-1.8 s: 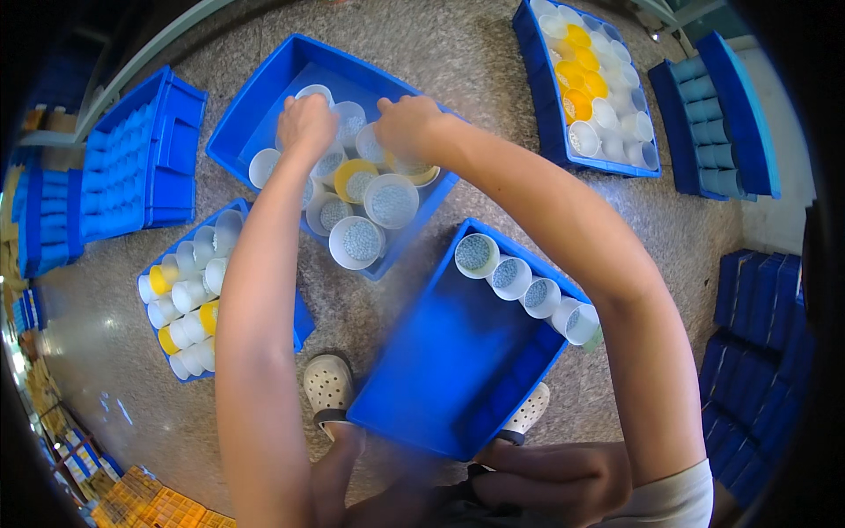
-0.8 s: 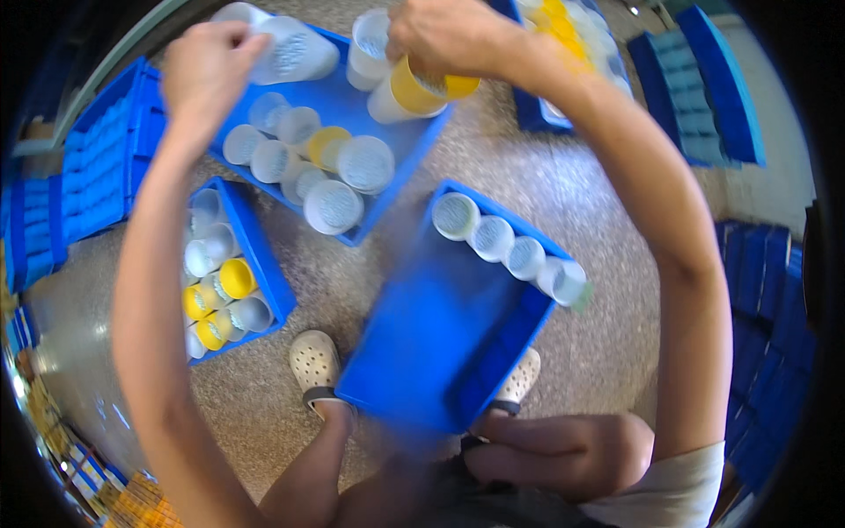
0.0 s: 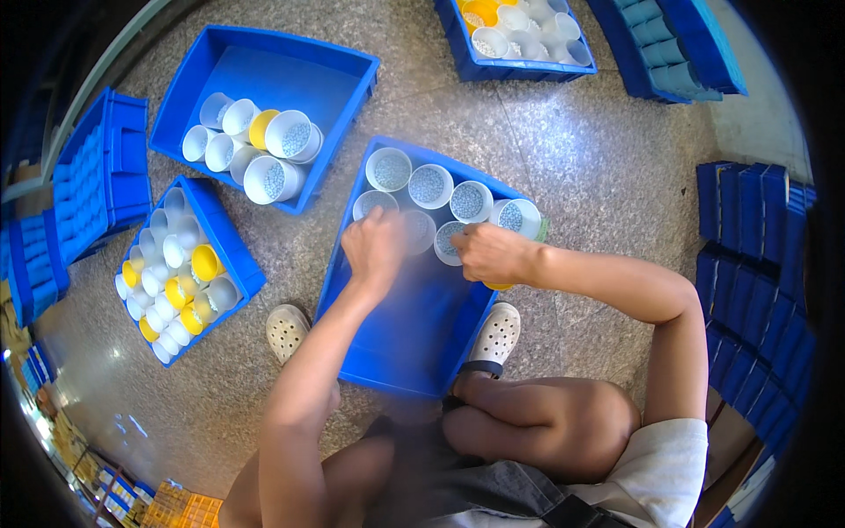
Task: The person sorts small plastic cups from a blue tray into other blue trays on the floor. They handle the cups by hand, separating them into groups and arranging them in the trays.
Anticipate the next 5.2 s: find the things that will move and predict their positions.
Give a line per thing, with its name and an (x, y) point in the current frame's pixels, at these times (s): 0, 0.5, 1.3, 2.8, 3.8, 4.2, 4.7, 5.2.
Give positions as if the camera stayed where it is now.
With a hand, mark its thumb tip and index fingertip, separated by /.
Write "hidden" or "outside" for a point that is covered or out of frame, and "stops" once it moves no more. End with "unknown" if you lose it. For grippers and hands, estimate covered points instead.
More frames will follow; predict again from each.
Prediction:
cluster of white plastic cups: (220, 132) (220, 132) (220, 132) (174, 162) (360, 332) (364, 331) (376, 330) (355, 349)
cluster of white cups with one yellow cup: (275, 152) (275, 152) (275, 152) (282, 168) (431, 348) (438, 354) (441, 352) (437, 361)
left hand: (401, 219)/(390, 226) (413, 226)/(396, 223) (220, 153)/(231, 118) (177, 176)/(183, 159) (354, 341)/(362, 333) (358, 352)/(366, 334) (370, 344)/(372, 325) (341, 351)/(352, 332)
right hand: (485, 269)/(493, 269) (486, 256)/(488, 251) (282, 161)/(267, 158) (291, 188)/(267, 178) (435, 374)/(434, 365) (440, 384)/(430, 364) (442, 379)/(435, 367) (447, 394)/(427, 373)

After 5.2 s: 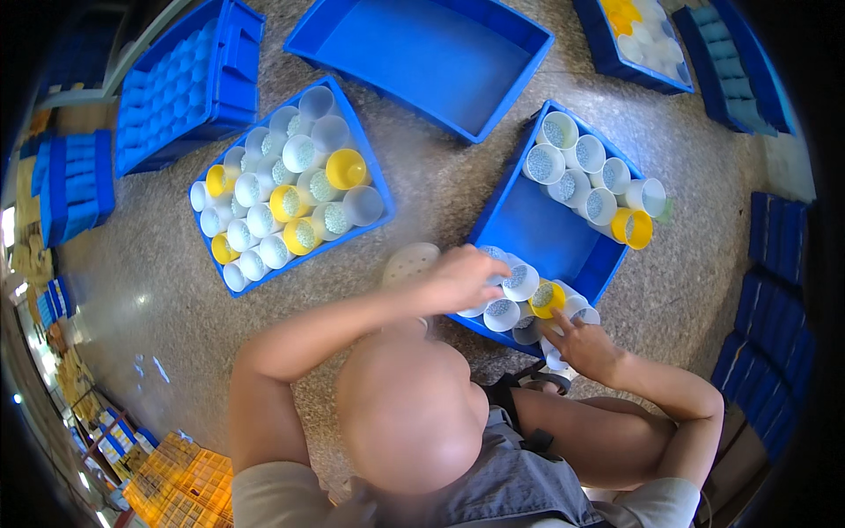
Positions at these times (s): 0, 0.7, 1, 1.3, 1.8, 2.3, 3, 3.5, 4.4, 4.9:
left hand: (490, 286)/(501, 268) (301, 199)/(306, 183) (318, 224)/(315, 198) (319, 227)/(314, 199) (318, 227)/(314, 201) (330, 206)/(324, 175) (367, 404)/(334, 367) (407, 424)/(346, 373) (403, 419)/(347, 363) (408, 417)/(354, 357)
right hand: (566, 347)/(550, 325) (565, 336)/(552, 314) (558, 339)/(551, 317) (552, 343)/(547, 322) (556, 340)/(546, 320) (492, 402)/(492, 384) (618, 436)/(617, 424) (705, 422)/(695, 424) (620, 447)/(613, 434) (609, 444)/(603, 430)

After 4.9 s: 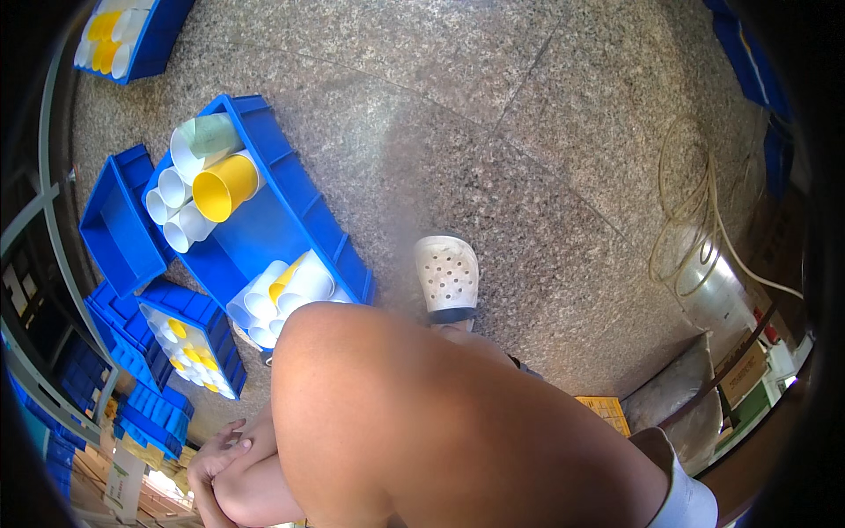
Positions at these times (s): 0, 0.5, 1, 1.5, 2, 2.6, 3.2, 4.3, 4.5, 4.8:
left hand: (253, 450)/(241, 420) (251, 446)/(241, 420) (254, 444)/(241, 421) (252, 446)/(241, 418) (266, 452)/(246, 418) (217, 405)/(210, 390) (218, 406)/(210, 389) (220, 402)/(211, 386) stops
right hand: (413, 449)/(408, 424) (415, 446)/(408, 424) (428, 447)/(420, 424) (431, 442)/(421, 420) (394, 438)/(382, 419) (396, 432)/(383, 414) (400, 429)/(385, 411) (372, 458)/(353, 454) stops

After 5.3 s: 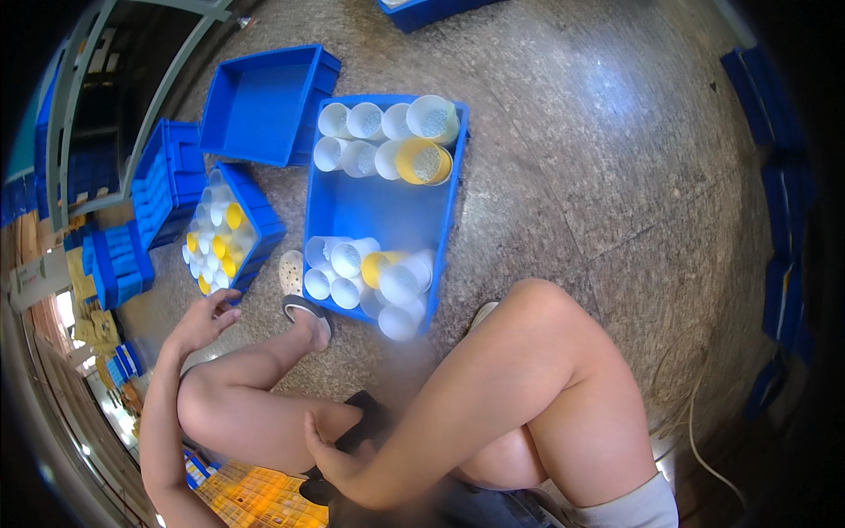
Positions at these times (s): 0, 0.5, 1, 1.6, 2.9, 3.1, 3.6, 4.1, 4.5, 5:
blue plastic tray: (265, 107) (265, 107) (267, 104) (271, 104) (643, 224) (604, 207) (568, 197) stops
left hand: (238, 318)/(236, 299) (281, 318)/(283, 309) (287, 151)/(279, 155) (292, 138)/(296, 142) (506, 226)/(510, 205) (389, 218)/(395, 208) (313, 180)/(317, 168) (331, 152)/(358, 138) (333, 150)/(363, 141) (343, 149)/(362, 149)
right hand: (362, 439)/(341, 423) (374, 424)/(353, 412) (385, 354)/(370, 318) (381, 289)/(363, 263) (675, 318)/(694, 309) (640, 291)/(659, 286) (603, 271)/(621, 267) (417, 184)/(413, 147) (392, 156)/(401, 130) (402, 150)/(414, 137)

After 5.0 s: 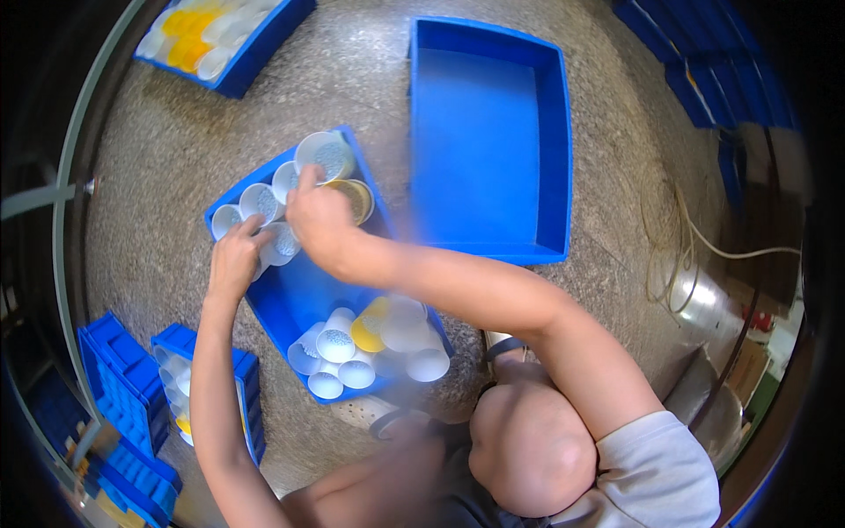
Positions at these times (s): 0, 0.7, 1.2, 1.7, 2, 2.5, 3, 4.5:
bunch of translucent white cups: (265, 251) (254, 254) (261, 252) (267, 250) (268, 249) (270, 249) (269, 251) (483, 142)
bunch of yellow and translucent cups: (337, 209) (330, 209) (334, 207) (338, 208) (338, 207) (338, 207) (334, 200) (503, 69)
pair of translucent white cups: (243, 213) (237, 214) (239, 213) (244, 212) (245, 211) (246, 211) (246, 214) (435, 130)
translucent cups with a green tag: (312, 165) (306, 165) (311, 164) (313, 166) (314, 165) (314, 165) (308, 164) (459, 53)
left hand: (253, 247)/(270, 235) (242, 248)/(268, 234) (245, 249)/(270, 233) (250, 246)/(271, 232) (250, 245)/(272, 231) (251, 243)/(273, 230) (263, 244)/(276, 231) (467, 133)/(468, 135)
right hand: (309, 210)/(311, 190) (301, 220)/(304, 197) (306, 213)/(310, 194) (316, 211)/(315, 190) (315, 210)/(315, 190) (316, 208)/(314, 196) (311, 210)/(308, 198) (486, 67)/(479, 69)

